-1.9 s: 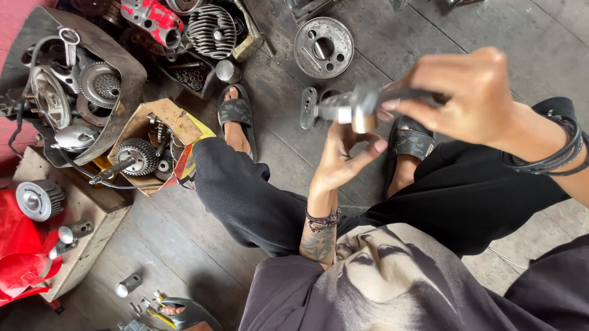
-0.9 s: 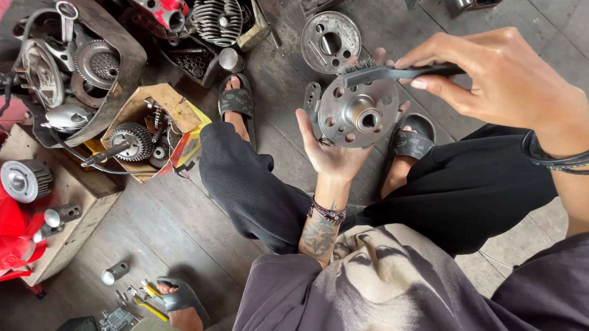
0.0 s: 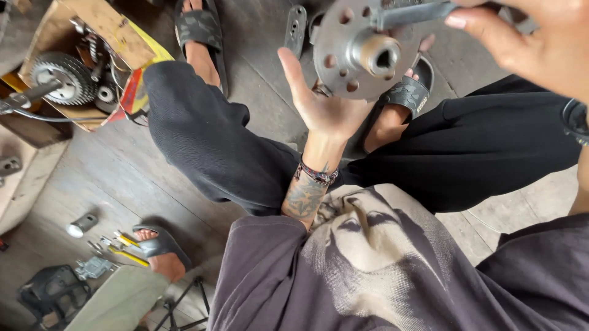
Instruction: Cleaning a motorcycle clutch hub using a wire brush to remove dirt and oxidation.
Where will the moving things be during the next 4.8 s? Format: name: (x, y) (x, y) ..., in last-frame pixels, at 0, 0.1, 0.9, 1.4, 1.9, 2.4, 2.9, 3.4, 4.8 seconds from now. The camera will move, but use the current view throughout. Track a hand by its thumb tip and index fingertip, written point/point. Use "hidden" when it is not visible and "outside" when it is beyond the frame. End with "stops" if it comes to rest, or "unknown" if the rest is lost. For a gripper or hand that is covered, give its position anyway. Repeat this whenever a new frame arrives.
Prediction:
round perforated metal clutch hub: (365, 48) (353, 47) (365, 65) (356, 70) (356, 71) (350, 75) (348, 77) (354, 78) (334, 78)
dark-handled wire brush: (432, 28) (431, 30) (438, 48) (421, 80) (406, 93) (387, 115) (376, 120) (376, 120) (383, 126)
left hand: (280, 54)/(355, 8) (271, 53)/(335, 13) (305, 65)/(353, 41) (298, 83)/(341, 17) (294, 86)/(337, 27) (296, 92)/(321, 42) (296, 90)/(323, 47) (306, 96)/(328, 56) (295, 106)/(314, 62)

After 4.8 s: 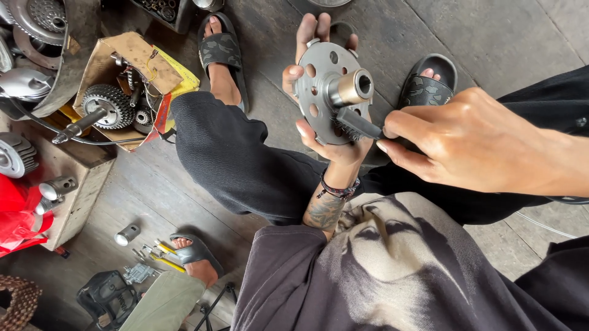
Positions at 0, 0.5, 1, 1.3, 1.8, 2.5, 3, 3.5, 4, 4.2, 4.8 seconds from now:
round perforated metal clutch hub: (335, 91) (351, 95) (337, 90) (344, 91) (345, 91) (355, 87) (363, 87) (351, 84) (361, 91) (362, 91) (378, 92)
dark-handled wire brush: (387, 136) (384, 127) (415, 98) (403, 114) (407, 126) (438, 81) (430, 76) (434, 65) (428, 69) (434, 60) (431, 70)
left hand: (299, 123)/(314, 78) (310, 124)/(324, 76) (279, 99)/(299, 56) (288, 101)/(313, 61) (291, 104)/(316, 61) (289, 108)/(329, 8) (292, 104)/(331, 3) (290, 110)/(335, 5) (299, 123)/outside (298, 124)/outside (311, 104)/(402, 5)
right hand: (385, 143)/(405, 136) (385, 135)/(405, 129) (405, 110)/(428, 103) (401, 115)/(425, 112) (406, 135)/(422, 121) (437, 89)/(456, 81) (427, 81)/(437, 75) (432, 79)/(445, 61) (420, 79)/(440, 72) (417, 74)/(447, 76) (428, 69)/(450, 57)

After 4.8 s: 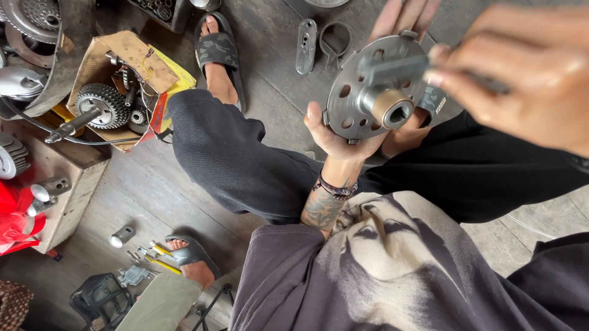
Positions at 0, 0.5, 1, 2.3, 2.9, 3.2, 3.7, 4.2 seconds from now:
round perforated metal clutch hub: (377, 89) (396, 93) (400, 94) (402, 91) (375, 86) (365, 87) (372, 93) (337, 79)
dark-handled wire brush: (431, 66) (439, 53) (431, 57) (427, 63) (431, 61) (426, 75) (424, 87) (469, 28)
left hand: (311, 101)/(401, 2) (342, 92)/(392, 82) (354, 87)/(401, 70) (363, 85)/(404, 56) (321, 85)/(360, 64) (310, 92)/(339, 74) (316, 99)/(390, 3) (264, 82)/outside
right hand: (427, 65)/(449, 54) (442, 59)/(449, 47) (436, 64)/(442, 51) (436, 69)/(438, 55) (424, 72)/(445, 60) (419, 78)/(443, 71) (416, 88)/(444, 86) (491, 48)/(467, 6)

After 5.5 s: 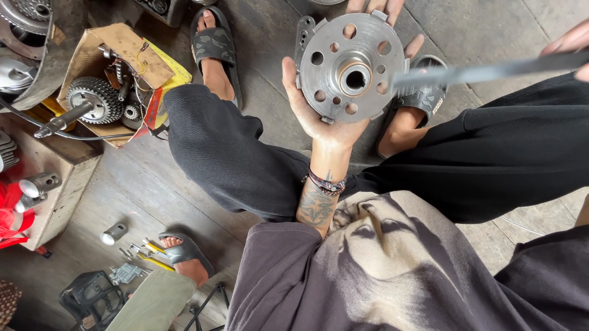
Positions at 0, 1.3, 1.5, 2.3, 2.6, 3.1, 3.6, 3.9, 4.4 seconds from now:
round perforated metal clutch hub: (352, 68) (358, 77) (344, 75) (323, 83) (310, 82) (324, 82) (322, 81) (337, 78) (362, 78)
dark-handled wire brush: (502, 70) (385, 117) (390, 126) (379, 113) (383, 114) (383, 121) (397, 90) (432, 52) (423, 90)
left hand: (261, 101)/(302, 54) (290, 82)/(337, 32) (287, 86)/(332, 39) (273, 99)/(285, 12) (271, 108)/(283, 75) (345, 96)/(290, 113) (265, 95)/(289, 2) (275, 92)/outside (308, 88)/(343, 57)
right hand: (569, 76)/(533, 57) (421, 126)/(413, 108) (412, 142)/(431, 131) (396, 120)/(418, 126) (400, 121)/(430, 134) (393, 136)/(401, 161) (420, 97)/(449, 95) (436, 51)/(453, 39) (404, 119)/(443, 76)

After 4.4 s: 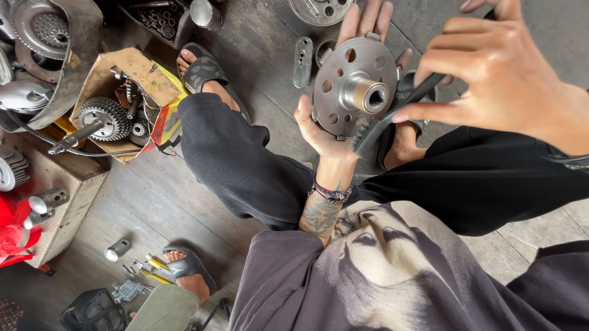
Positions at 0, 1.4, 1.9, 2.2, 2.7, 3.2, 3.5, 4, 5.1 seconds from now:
round perforated metal clutch hub: (355, 87) (344, 92) (348, 96) (341, 94) (336, 96) (331, 96) (335, 95) (335, 98) (388, 87)
dark-handled wire brush: (412, 97) hidden (434, 73) (396, 119) (400, 113) (404, 104) (401, 107) (400, 121) (420, 77)
left hand: (304, 98)/(337, 69) (305, 113)/(331, 14) (301, 117)/(331, 14) (287, 108)/(323, 32) (291, 108)/(314, 58) (288, 109)/(309, 61) (290, 111)/(313, 62) (287, 110)/(309, 60) (350, 50)/(397, 25)

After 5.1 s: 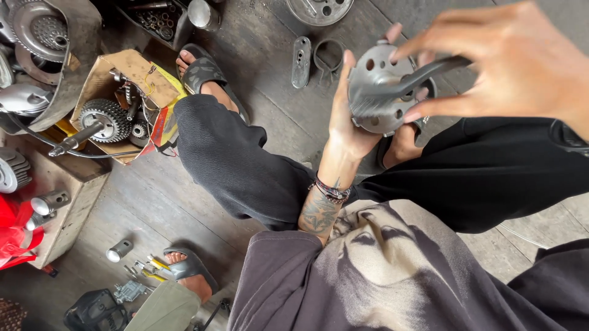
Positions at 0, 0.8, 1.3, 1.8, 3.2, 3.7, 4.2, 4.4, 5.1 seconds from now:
round perforated metal clutch hub: (384, 88) (381, 91) (374, 94) (381, 102) (374, 100) (372, 100) (381, 102) (379, 104) (386, 104)
dark-handled wire brush: (416, 78) (385, 110) (468, 18) (424, 84) (430, 80) (431, 75) (427, 75) (430, 59) (414, 98)
left hand: (346, 52)/(393, 26) (316, 79)/(394, 5) (313, 66)/(404, 25) (301, 81)/(382, 70) (292, 80)/(410, 34) (293, 84)/(407, 32) (308, 93)/(384, 73) (307, 91)/(406, 48) (342, 89)/(381, 88)
right hand: (411, 119)/(403, 63) (374, 125)/(413, 92) (493, 27)/(482, 32) (432, 87)/(463, 73) (441, 83)/(474, 66) (441, 79)/(470, 61) (428, 78)/(458, 52) (429, 69)/(461, 43) (406, 98)/(436, 83)

